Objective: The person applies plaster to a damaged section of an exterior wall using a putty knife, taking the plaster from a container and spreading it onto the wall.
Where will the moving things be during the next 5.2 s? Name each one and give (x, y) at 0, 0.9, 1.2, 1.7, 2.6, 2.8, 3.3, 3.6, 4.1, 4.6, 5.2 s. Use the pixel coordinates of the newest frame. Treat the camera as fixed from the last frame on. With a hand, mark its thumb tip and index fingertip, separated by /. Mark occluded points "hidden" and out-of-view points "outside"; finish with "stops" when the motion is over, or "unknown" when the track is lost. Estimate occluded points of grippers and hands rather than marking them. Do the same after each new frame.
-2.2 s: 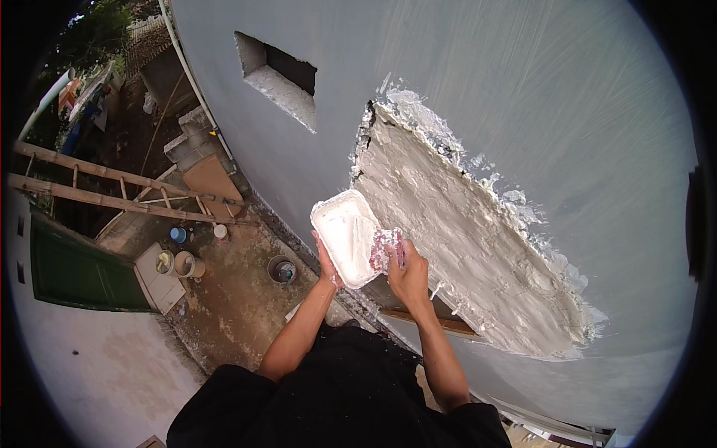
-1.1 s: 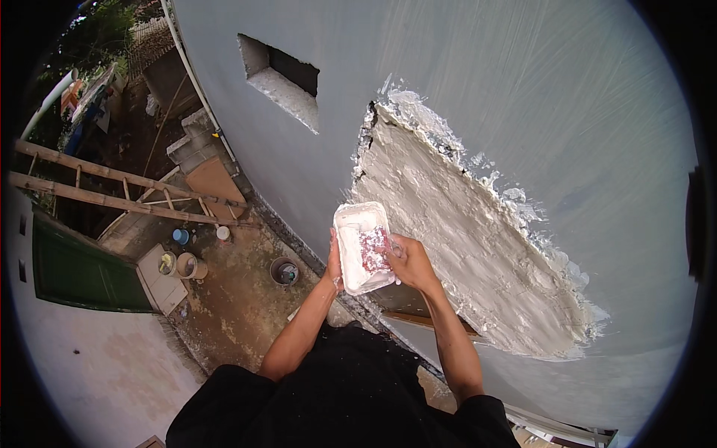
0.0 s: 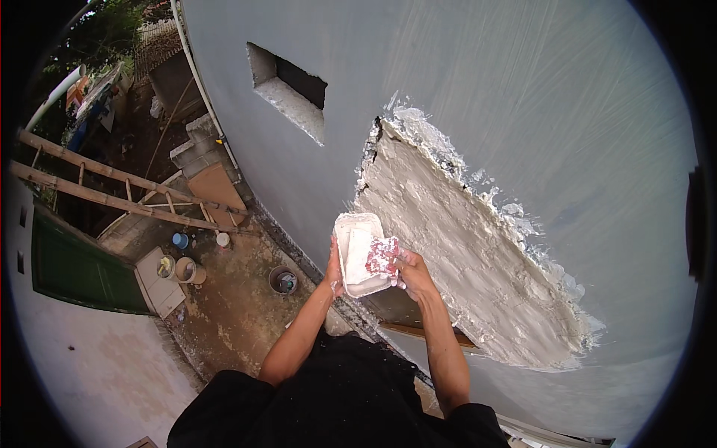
white plastic plaster container: (362, 254) hidden hidden (368, 229) (360, 223) hidden hidden hidden hidden hidden hidden
red plaster-covered putty knife: (384, 258) (381, 263) (386, 266) (384, 249) (414, 152) (415, 153) (398, 169) (418, 149) (395, 178) (420, 145) (413, 126)
right hand: (391, 260)/(385, 256) (394, 266)/(401, 262) (406, 266)/(405, 254) (410, 251)/(406, 246) (417, 164)/(424, 161) (422, 166)/(430, 160) (405, 180)/(409, 173) (423, 161)/(432, 162) (404, 184)/(411, 182) (429, 155)/(439, 158) (421, 137)/(431, 133)

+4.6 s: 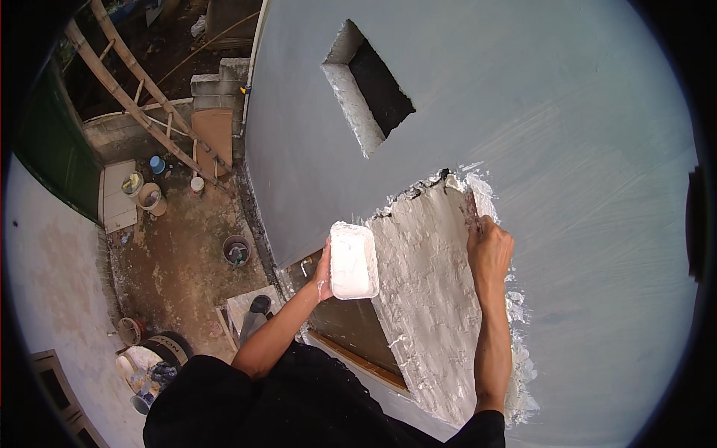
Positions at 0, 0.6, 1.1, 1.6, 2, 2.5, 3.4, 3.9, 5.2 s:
white plastic plaster container: hidden hidden (355, 259) (358, 266) (355, 260) (385, 197) (423, 156) (433, 155) (428, 148)
red plaster-covered putty knife: (472, 213) (475, 195) (492, 244) (406, 269) (405, 278) (418, 302) (390, 303) (390, 299) (411, 190)
right hand: (475, 225)/(481, 230) (478, 208)/(486, 208) (488, 255)/(497, 260) (406, 281)/(408, 280) (414, 291)/(412, 289) (427, 312)/(424, 310) (397, 315)/(396, 308) (395, 310)/(392, 310) (403, 214)/(408, 213)

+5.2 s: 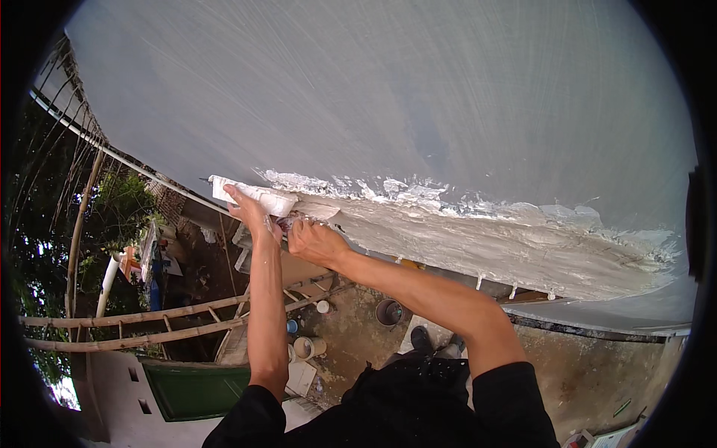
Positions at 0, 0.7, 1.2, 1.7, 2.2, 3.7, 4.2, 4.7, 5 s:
white plastic plaster container: (254, 197) (253, 193) (252, 194) (252, 195) (249, 200) (292, 291) (298, 295) (304, 295) (307, 294)
red plaster-covered putty knife: (282, 225) (280, 221) (283, 220) (282, 221) (295, 208) (345, 219) (328, 212) (320, 197) (315, 196)
right hand: (302, 238)/(305, 233) (302, 236)/(306, 232) (299, 234)/(304, 231) (299, 234)/(304, 231) (313, 218)/(316, 218) (353, 226)/(357, 224) (335, 221)/(338, 216) (329, 209)/(335, 205) (322, 206)/(327, 202)

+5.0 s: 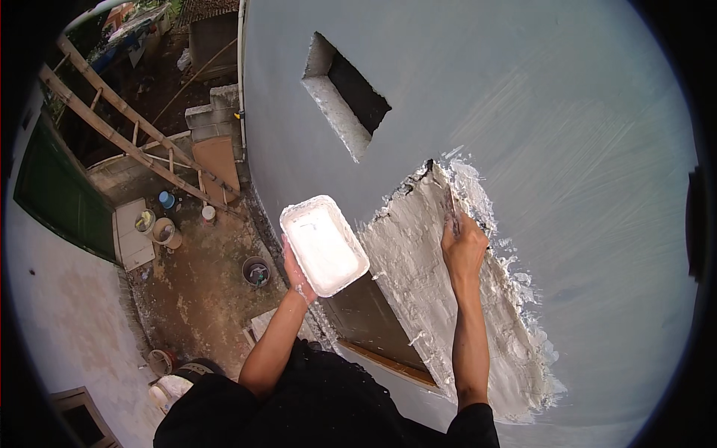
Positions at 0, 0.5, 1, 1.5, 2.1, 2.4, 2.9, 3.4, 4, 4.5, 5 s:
white plastic plaster container: (325, 245) (330, 248) (345, 218) (400, 143) (419, 142) (426, 141) (435, 139) stops
red plaster-covered putty knife: (454, 209) (437, 206) (443, 235) (416, 241) (400, 208) (397, 204) (399, 201) (397, 196) (409, 189) (393, 198) (392, 198)
left hand: (282, 236)/(314, 222) (286, 237)/(319, 224) (313, 207)/(336, 197) (413, 137)/(386, 115) (443, 137)/(397, 105) (455, 139)/(399, 104) (468, 137)/(404, 104) (474, 136)/(408, 102) (476, 134)/(409, 103) (472, 135)/(408, 103) (468, 137)/(403, 108)
right hand: (451, 221)/(456, 223) (442, 220)/(448, 222) (442, 246)/(450, 252) (417, 253)/(422, 253) (405, 231)/(406, 230) (398, 228)/(400, 226) (400, 223)/(401, 220) (398, 218)/(399, 216) (407, 213)/(407, 212) (393, 220)/(395, 220) (392, 218)/(394, 219)

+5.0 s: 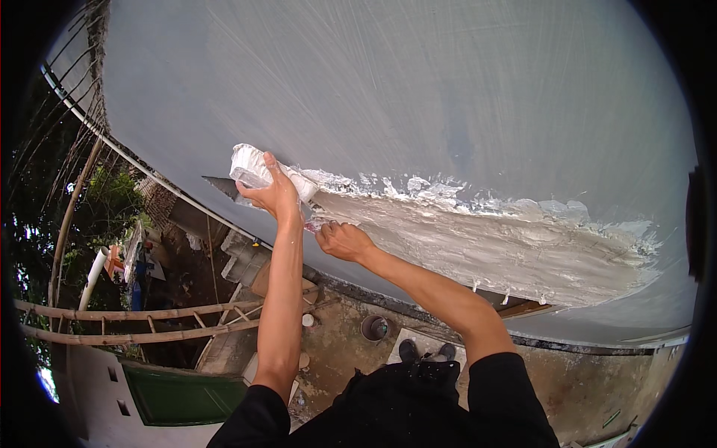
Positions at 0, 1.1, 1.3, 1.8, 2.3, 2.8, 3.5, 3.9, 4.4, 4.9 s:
white plastic plaster container: (270, 172) (257, 204) (255, 213) (279, 271) (301, 297) (311, 301) (318, 301) stops
red plaster-covered putty knife: (313, 226) (328, 207) (336, 210) (348, 239) (343, 217) (354, 223) (337, 203) (331, 206) (334, 201) (338, 215)
left hand: (271, 152)/(239, 185) (230, 214)/(240, 200) (226, 231)/(242, 209) (253, 291)/(265, 265) (276, 317)/(289, 291) (285, 320)/(300, 295) (293, 318)/(305, 295) (291, 319)/(304, 296) unknown
right hand: (328, 238)/(330, 236) (342, 218)/(343, 217) (347, 217)/(350, 217) (357, 241)/(359, 239) (350, 222)/(356, 220) (360, 229)/(363, 227) (345, 213)/(351, 210) (340, 215)/(347, 213) (343, 208)/(347, 205) (348, 220)/(353, 218)

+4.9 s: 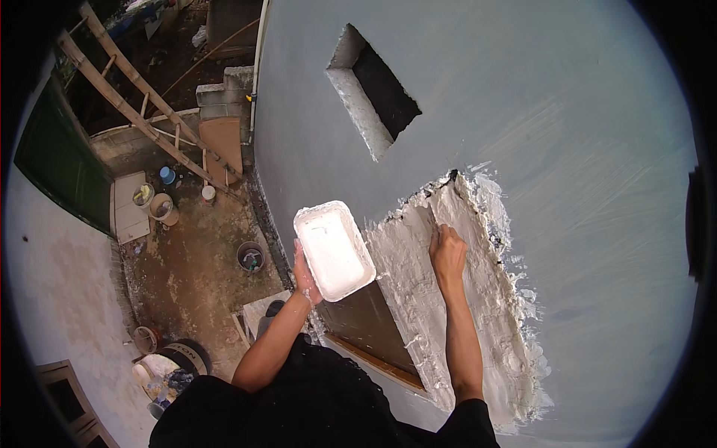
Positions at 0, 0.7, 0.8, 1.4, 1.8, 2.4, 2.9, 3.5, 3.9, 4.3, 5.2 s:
white plastic plaster container: (335, 251) (305, 244) (304, 244) (297, 245) (296, 244) (302, 244) (301, 246) (299, 246) (302, 246) (303, 247) (308, 245)
red plaster-covered putty knife: (435, 220) (395, 245) (395, 238) (385, 241) (399, 232) (387, 235) (423, 239) (401, 235) (395, 244) (414, 233) (425, 216)
left hand: (293, 241)/(322, 231) (261, 239)/(291, 222) (260, 241)/(289, 223) (254, 244)/(281, 225) (254, 243)/(281, 225) (256, 241)/(284, 223) (260, 241)/(285, 223) (258, 242)/(285, 224) (259, 241)/(287, 222) (261, 241)/(292, 221) (264, 240)/(295, 222)
right hand: (438, 232)/(441, 234) (399, 252)/(404, 254) (396, 244)/(400, 246) (386, 244)/(389, 245) (398, 241)/(402, 241) (388, 242)/(391, 244) (424, 251)/(427, 258) (398, 245)/(401, 248) (395, 249)/(399, 253) (411, 242)/(416, 245) (424, 227)/(428, 231)

